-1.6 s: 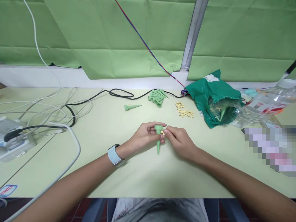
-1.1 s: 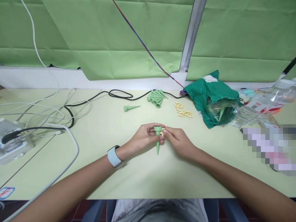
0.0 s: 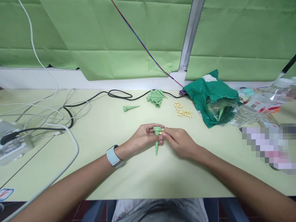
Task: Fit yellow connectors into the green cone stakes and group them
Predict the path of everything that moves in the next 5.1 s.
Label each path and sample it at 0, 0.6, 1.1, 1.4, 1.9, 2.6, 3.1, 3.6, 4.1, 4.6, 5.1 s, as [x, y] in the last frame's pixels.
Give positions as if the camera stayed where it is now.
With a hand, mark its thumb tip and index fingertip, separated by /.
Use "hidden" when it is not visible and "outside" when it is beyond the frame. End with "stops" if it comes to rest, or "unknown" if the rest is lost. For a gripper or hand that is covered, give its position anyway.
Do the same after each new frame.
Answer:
green cone stake: [157, 138] [158, 136] [140, 115] [132, 110] [128, 107] stops
green cone stake: hidden hidden hidden hidden hidden hidden hidden hidden [158, 116] [156, 124] [156, 126]
yellow connector: [161, 133] [161, 132] [135, 112] [130, 108] [125, 105] stops
yellow connector: hidden hidden hidden hidden hidden hidden hidden hidden hidden [176, 124] [168, 125]
left hand: [164, 136]/[167, 128] [162, 130]/[165, 125] [138, 113]/[137, 113] [130, 111]/[128, 114] [126, 107]/[120, 108] [125, 111]/[120, 107] [148, 113]/[149, 107] [161, 110]/[162, 107] [155, 117]/[157, 108] [152, 121]/[157, 115] [155, 120]/[161, 116]
right hand: [164, 134]/[163, 140] [163, 131]/[166, 138] [165, 131]/[162, 132] [165, 132]/[162, 133] [164, 134]/[162, 136] [166, 133]/[163, 134] [171, 127]/[169, 129] [185, 116]/[184, 115] [183, 118]/[181, 117] [178, 123]/[176, 124] [168, 126]/[167, 127]

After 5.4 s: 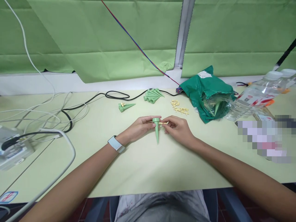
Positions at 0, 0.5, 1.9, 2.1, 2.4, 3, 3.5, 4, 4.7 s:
green cone stake: [156, 128] [157, 130] [158, 129] [159, 132] [159, 134] [160, 135] [158, 131] [152, 125] [149, 125]
yellow connector: [163, 123] [160, 125] [161, 125] [162, 129] [163, 129] [163, 129] [162, 127] [155, 119] [152, 120]
left hand: [157, 125]/[162, 117] [156, 126]/[160, 119] [158, 127]/[159, 119] [158, 129]/[160, 122] [158, 130]/[160, 124] [159, 131]/[160, 125] [158, 127]/[159, 120] [152, 121]/[153, 117] [152, 122]/[152, 117]
right hand: [163, 125]/[161, 125] [164, 126]/[162, 127] [162, 126]/[163, 131] [161, 126]/[164, 134] [161, 129]/[165, 137] [163, 130]/[166, 137] [164, 123]/[166, 129] [181, 105]/[180, 104] [180, 105]/[178, 104]

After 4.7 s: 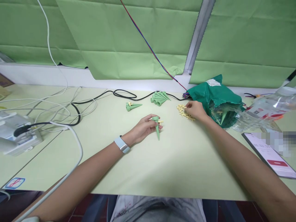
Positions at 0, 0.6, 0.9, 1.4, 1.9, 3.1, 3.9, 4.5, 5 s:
green cone stake: [157, 126] [157, 130] [158, 130] [160, 132] [161, 133] [162, 134] [164, 135] [163, 134] [163, 131]
yellow connector: [160, 122] [161, 124] [162, 125] [163, 127] [165, 128] stops
left hand: [160, 123]/[159, 119] [163, 127]/[162, 124] [164, 127]/[163, 126] [167, 129]/[165, 129] [168, 130]/[168, 127] [169, 130]/[168, 129] [170, 132]/[170, 132] [170, 131]/[169, 130] [170, 131]/[168, 126]
right hand: [187, 109]/[185, 108] [170, 128]/[168, 127] [171, 127]/[169, 127] [168, 129]/[165, 128] [168, 126]/[172, 135] [168, 128]/[170, 137] [169, 132]/[170, 135] [169, 129]/[170, 136] [168, 125]/[169, 136]

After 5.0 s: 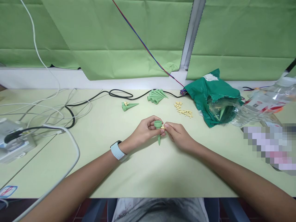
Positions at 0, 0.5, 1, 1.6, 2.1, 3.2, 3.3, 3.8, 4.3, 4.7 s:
green cone stake: [159, 130] [163, 129] [164, 131] [159, 124] [134, 109] [128, 107] stops
green cone stake: hidden hidden hidden hidden hidden hidden hidden hidden [154, 110] [151, 115]
yellow connector: [163, 127] [166, 126] [164, 125] [159, 119] [131, 106] [125, 105] stops
left hand: [166, 130]/[164, 125] [164, 125]/[165, 121] [162, 125]/[165, 124] [157, 121]/[155, 120] [132, 110]/[129, 111] [130, 110]/[123, 109] [130, 110]/[123, 108] [137, 114]/[137, 109] [142, 117]/[142, 113] [150, 113]/[153, 112]
right hand: [165, 124]/[166, 135] [167, 120]/[170, 129] [165, 125]/[165, 128] [168, 123]/[165, 118] [169, 123]/[166, 120] [169, 126]/[167, 126] [169, 126]/[167, 126] [162, 105]/[160, 98] [158, 111]/[154, 110] [154, 121]/[154, 118]

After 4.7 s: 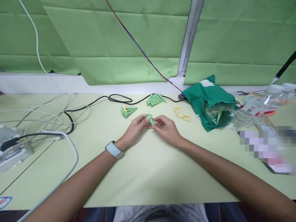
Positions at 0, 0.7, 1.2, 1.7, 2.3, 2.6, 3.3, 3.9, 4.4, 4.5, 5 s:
green cone stake: [151, 120] [149, 125] [149, 126] [159, 134] [165, 134] [164, 135] [164, 138] [164, 135] [165, 138] stops
yellow connector: hidden [189, 120] [187, 124] [169, 128] [166, 129] [166, 130] [167, 134] [167, 129] [168, 132] [168, 132] [169, 135]
left hand: [150, 119]/[153, 117] [148, 118]/[152, 117] [148, 119]/[153, 117] [156, 127]/[159, 124] [160, 132]/[162, 126] [161, 132]/[163, 127] [161, 134]/[164, 130] [163, 130]/[164, 127] [164, 132]/[165, 135] [164, 132]/[165, 135] [166, 133]/[166, 137]
right hand: [154, 126]/[154, 123] [191, 121]/[190, 122] [189, 124]/[187, 124] [170, 129]/[169, 129] [167, 130]/[169, 129] [168, 131]/[168, 129] [166, 135]/[167, 135] [168, 130]/[170, 130] [168, 134]/[170, 133] [168, 134]/[171, 134] [167, 136]/[170, 135]

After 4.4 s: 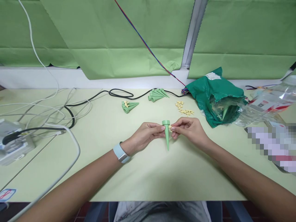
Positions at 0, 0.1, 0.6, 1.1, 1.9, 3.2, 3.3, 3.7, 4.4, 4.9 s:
green cone stake: [167, 133] [167, 133] [167, 134] [168, 134] [166, 137] [159, 130] stops
yellow connector: [170, 128] [170, 128] [171, 130] [171, 130] [170, 132] [163, 125] [163, 124] [161, 122] [164, 124] [163, 125]
small yellow connector pin: hidden hidden hidden hidden hidden hidden [172, 112] [170, 121] [167, 125] [166, 126]
left hand: [166, 127]/[167, 131] [166, 127]/[167, 131] [168, 129]/[168, 132] [168, 128]/[167, 132] [169, 133]/[169, 135] [162, 124]/[160, 125] [161, 123]/[160, 124] [161, 122]/[159, 122] [162, 122]/[161, 126] [161, 122]/[163, 128]
right hand: [170, 129]/[172, 128] [170, 129]/[173, 129] [169, 131]/[173, 131] [170, 131]/[173, 130] [168, 136]/[172, 134] [179, 104]/[178, 105] [173, 110]/[173, 111] [170, 121]/[171, 120] [169, 125]/[167, 125] [171, 129]/[165, 131]

